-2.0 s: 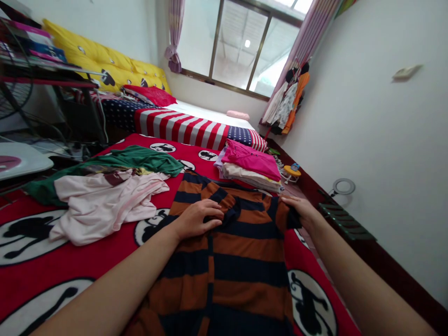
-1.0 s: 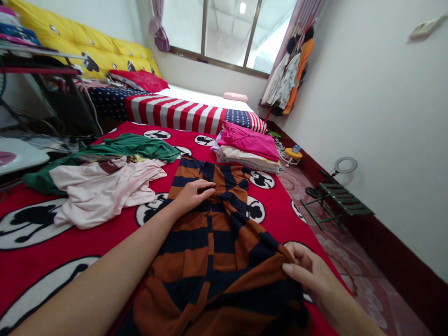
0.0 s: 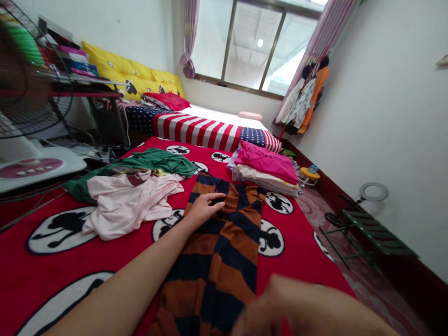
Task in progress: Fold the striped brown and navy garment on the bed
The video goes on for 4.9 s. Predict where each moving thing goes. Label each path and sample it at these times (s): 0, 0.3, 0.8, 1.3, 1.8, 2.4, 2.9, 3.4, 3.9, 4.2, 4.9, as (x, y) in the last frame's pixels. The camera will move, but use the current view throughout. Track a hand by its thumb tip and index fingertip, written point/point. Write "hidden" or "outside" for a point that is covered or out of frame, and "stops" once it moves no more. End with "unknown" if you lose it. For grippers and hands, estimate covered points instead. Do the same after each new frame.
brown and navy striped shirt: (216, 252) (220, 241) (223, 236) (218, 247) (211, 263) (211, 271) (228, 212) (227, 217) (225, 236) (223, 232) (218, 226)
left hand: (225, 203)/(226, 196) (222, 211)/(232, 201) (217, 207)/(221, 189) (228, 211)/(227, 197) (223, 211)/(224, 199) (131, 335)/(176, 311) (204, 198)/(206, 203) (210, 217)/(207, 201) (192, 247)/(197, 243) (193, 249)/(195, 245) (176, 247)/(181, 240)
right hand: (253, 301)/(235, 286) (253, 190)/(251, 187) (242, 183)/(240, 181) (245, 197)/(246, 187) (250, 227)/(248, 213) outside (253, 217)/(248, 214) (247, 228)/(250, 212) (243, 217)/(241, 217) (215, 190)/(216, 175) (216, 171)/(215, 162)

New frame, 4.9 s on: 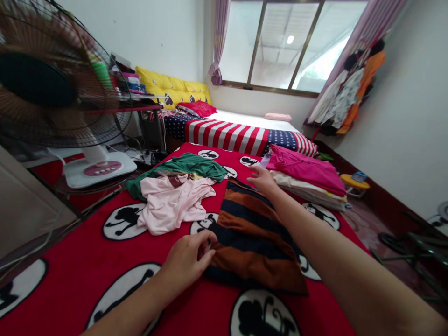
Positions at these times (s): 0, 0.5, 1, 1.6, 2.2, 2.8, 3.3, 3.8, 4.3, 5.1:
brown and navy striped shirt: (253, 235) (257, 232) (257, 229) (260, 232) (266, 229) (270, 262) (265, 253) (267, 254) (259, 251) (267, 255)
left hand: (212, 251)/(217, 245) (266, 309)/(276, 309) (286, 281)/(288, 276) (281, 305)/(293, 304) (225, 252)/(238, 257) (233, 303)/(234, 303) (236, 211)/(240, 209) (294, 215)/(295, 197) (292, 208)/(286, 206) (285, 208)/(291, 211)
right hand: (248, 177)/(247, 168) (295, 214)/(300, 224) (291, 203)/(290, 200) (296, 206)/(293, 197) (324, 288)/(308, 287) outside (249, 307)/(246, 310) (242, 311)/(240, 305) (300, 254)/(294, 250) (303, 237)/(299, 225)

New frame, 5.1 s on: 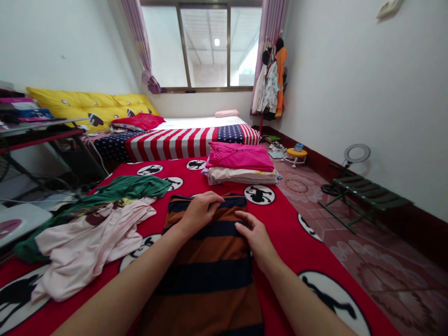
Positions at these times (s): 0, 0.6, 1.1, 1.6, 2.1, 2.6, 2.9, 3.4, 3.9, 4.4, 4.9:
brown and navy striped shirt: (206, 257) (203, 254) (205, 258) (202, 258) (207, 255) (199, 256) (205, 262) (208, 254) (199, 255) (194, 256) (188, 257)
left hand: (218, 202)/(225, 203) (195, 191)/(196, 190) (224, 195)/(230, 193) (215, 206)/(219, 205) (230, 198)/(233, 199) (227, 215)/(231, 202) (230, 217)/(231, 202) (209, 202)/(216, 197) (171, 202)/(170, 211) unknown
right hand: (236, 224)/(235, 212) (233, 233)/(229, 208) (235, 238)/(220, 221) (235, 234)/(224, 216) (238, 225)/(234, 213) (214, 273)/(207, 255) (236, 321)/(228, 277) (219, 222)/(223, 204) (187, 210)/(186, 203) (185, 200)/(188, 201) (186, 191)/(189, 191)

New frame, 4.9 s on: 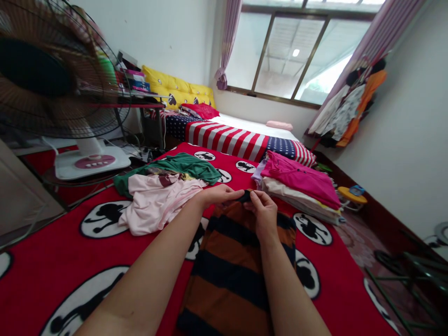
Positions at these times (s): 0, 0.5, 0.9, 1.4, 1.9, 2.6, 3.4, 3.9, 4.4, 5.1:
brown and navy striped shirt: (234, 257) (236, 256) (240, 257) (244, 262) (248, 265) (251, 270) (259, 246) (263, 211) (266, 235) (262, 259)
left hand: (246, 192)/(238, 205) (237, 199)/(236, 195) (248, 197)/(250, 194) (250, 215)/(251, 200) (261, 224)/(257, 203) (212, 294)/(216, 279) (243, 255)/(244, 257) (199, 199)/(202, 196) (192, 193)/(199, 193) (206, 204)/(209, 205)
right hand: (250, 192)/(249, 192) (245, 199)/(244, 196) (243, 207)/(242, 194) (243, 220)/(246, 202) (279, 224)/(285, 210) outside/(294, 329) (247, 288)/(241, 255) (273, 172)/(264, 177) (324, 235)/(319, 228) (331, 284)/(326, 277)

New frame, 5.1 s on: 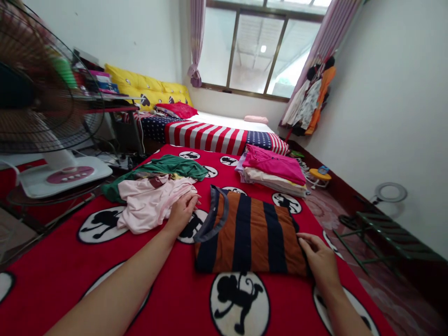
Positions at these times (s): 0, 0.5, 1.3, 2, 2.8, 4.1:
left hand: (198, 196)/(201, 198) (225, 200)/(230, 201) (293, 217)/(289, 214) (286, 208)/(286, 205) (246, 210)/(241, 195) (236, 200)/(236, 186)
right hand: (300, 238)/(297, 235) (292, 231)/(288, 224) (262, 238)/(257, 239) (270, 235)/(269, 247) (273, 231)/(275, 248) (265, 240)/(271, 220)

